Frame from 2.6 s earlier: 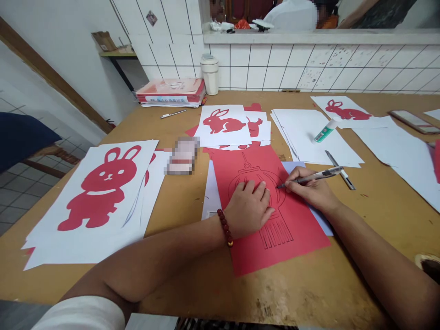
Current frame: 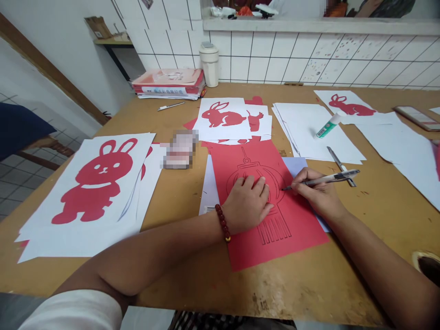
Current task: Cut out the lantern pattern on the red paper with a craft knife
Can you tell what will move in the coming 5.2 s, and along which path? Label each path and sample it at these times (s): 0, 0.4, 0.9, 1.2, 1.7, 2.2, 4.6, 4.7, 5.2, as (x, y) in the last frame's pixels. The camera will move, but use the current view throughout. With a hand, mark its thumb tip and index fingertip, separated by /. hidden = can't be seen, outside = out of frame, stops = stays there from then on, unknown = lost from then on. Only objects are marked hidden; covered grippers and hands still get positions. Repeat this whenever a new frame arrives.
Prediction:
black and silver pen: (321, 180) (320, 179) (320, 178) (319, 178) (318, 178) (316, 177) outside (405, 220) (300, 158)
left hand: (271, 204)/(267, 185) (272, 204)/(267, 186) (272, 204)/(267, 185) (272, 204)/(267, 185) (272, 204)/(267, 186) (272, 204)/(268, 185) outside (358, 326)/(345, 288) (250, 156)/(240, 153)
right hand: (290, 182)/(296, 187) (289, 183)/(295, 187) (288, 181)/(295, 186) (288, 180)/(294, 185) (287, 178)/(292, 182) (287, 176)/(290, 181) (404, 278)/(347, 256) (370, 190)/(336, 187) (272, 153)/(279, 157)

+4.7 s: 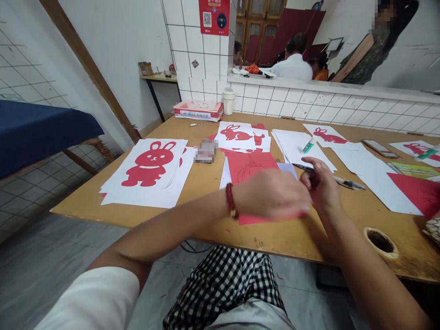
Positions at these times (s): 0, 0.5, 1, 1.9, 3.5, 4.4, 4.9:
black and silver pen: (329, 177) (286, 158) (283, 150) (287, 152) (283, 156) stops
left hand: (302, 211)/(303, 211) (255, 159)/(247, 158) (261, 156)/(253, 154) (258, 153)/(259, 149) unknown
right hand: (312, 162)/(302, 167) (270, 154)/(274, 159) (272, 145)/(274, 152) (272, 151)/(276, 156) (267, 155)/(274, 161) stops

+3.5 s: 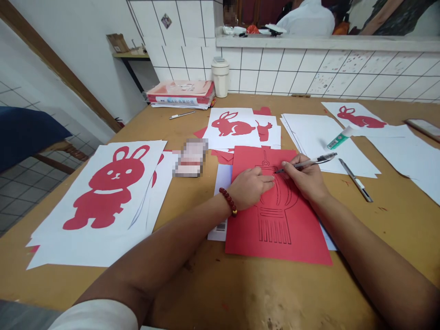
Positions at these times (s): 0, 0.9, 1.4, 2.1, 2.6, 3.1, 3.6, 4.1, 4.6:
black and silver pen: (307, 163) (306, 164) (307, 164) (308, 164) (310, 164) (311, 165) (321, 165) (311, 168) (310, 168)
right hand: (281, 162)/(291, 170) (281, 164)/(292, 170) (282, 166)/(293, 171) (283, 167)/(293, 172) (284, 169)/(294, 172) (284, 169)/(294, 173) (292, 166)/(303, 172) (284, 170)/(295, 175) (284, 171)/(295, 175)

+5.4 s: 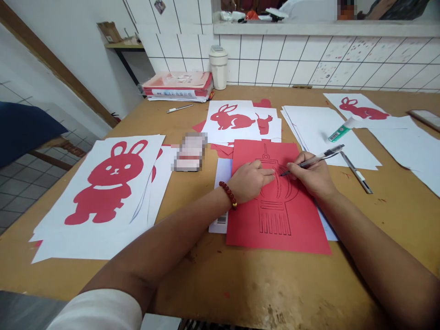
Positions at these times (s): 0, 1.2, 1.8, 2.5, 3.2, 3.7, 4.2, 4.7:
black and silver pen: (312, 160) (311, 162) (313, 161) (311, 162) (311, 162) (311, 163) (323, 158) (314, 166)
right hand: (285, 166)/(295, 170) (284, 167)/(295, 171) (284, 168)/(296, 172) (283, 169)/(296, 173) (285, 169)/(297, 173) (284, 169)/(297, 173) (295, 159)/(306, 166) (287, 170)/(298, 175)

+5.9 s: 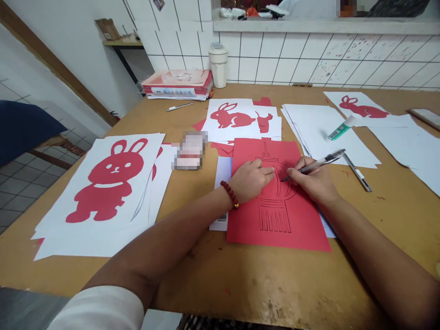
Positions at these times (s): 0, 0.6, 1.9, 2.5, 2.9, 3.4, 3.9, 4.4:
right hand: (286, 170)/(297, 175) (289, 162)/(301, 168) (286, 167)/(298, 172) (286, 169)/(297, 173) (286, 170)/(297, 175) (289, 166)/(300, 172) (291, 167)/(302, 176) (286, 170)/(299, 178)

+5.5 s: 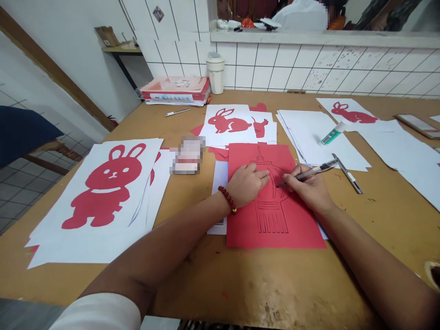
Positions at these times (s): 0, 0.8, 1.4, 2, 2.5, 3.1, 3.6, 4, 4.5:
black and silver pen: (308, 173) (307, 173) (307, 175) (308, 177) (308, 177) (307, 178) (306, 179) (305, 180) (319, 171)
right hand: (281, 176)/(291, 183) (282, 177)/(292, 184) (281, 178)/(292, 185) (280, 180)/(292, 186) (280, 181)/(292, 187) (278, 183)/(291, 188) (277, 185)/(290, 189) (275, 187)/(289, 190) (291, 171)/(300, 178)

